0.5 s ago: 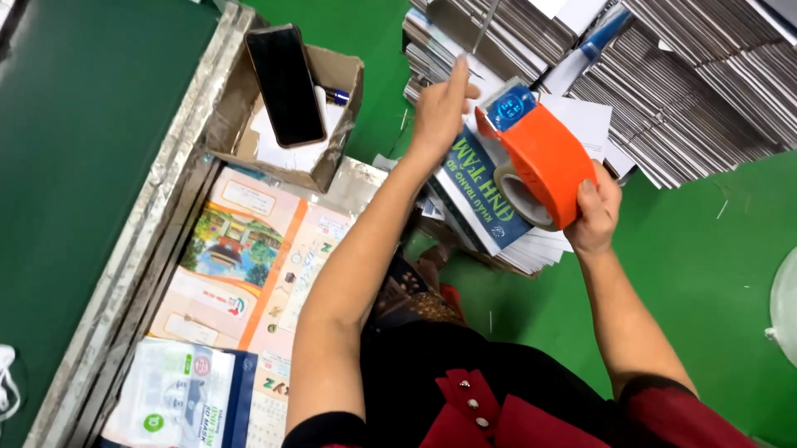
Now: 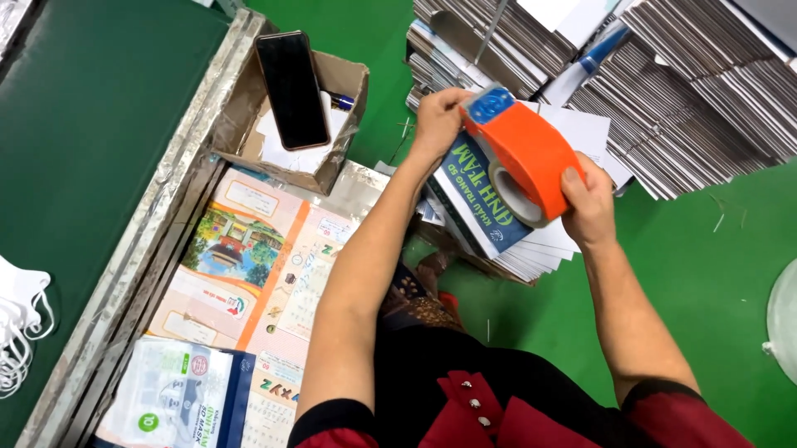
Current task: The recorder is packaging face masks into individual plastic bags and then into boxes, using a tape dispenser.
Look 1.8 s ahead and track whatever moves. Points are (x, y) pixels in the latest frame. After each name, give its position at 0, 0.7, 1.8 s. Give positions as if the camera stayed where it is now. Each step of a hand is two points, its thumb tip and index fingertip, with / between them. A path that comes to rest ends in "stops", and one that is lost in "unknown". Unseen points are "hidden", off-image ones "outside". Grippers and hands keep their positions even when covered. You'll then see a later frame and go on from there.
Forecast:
orange tape dispenser: (523, 158) (544, 210) (577, 267)
blue and white face mask box: (486, 180) (486, 180) (502, 143)
left hand: (476, 102)/(485, 101) (474, 117)/(447, 100) (527, 190)/(525, 161)
right hand: (570, 170)/(548, 158) (575, 206)/(562, 207) (567, 279)/(583, 270)

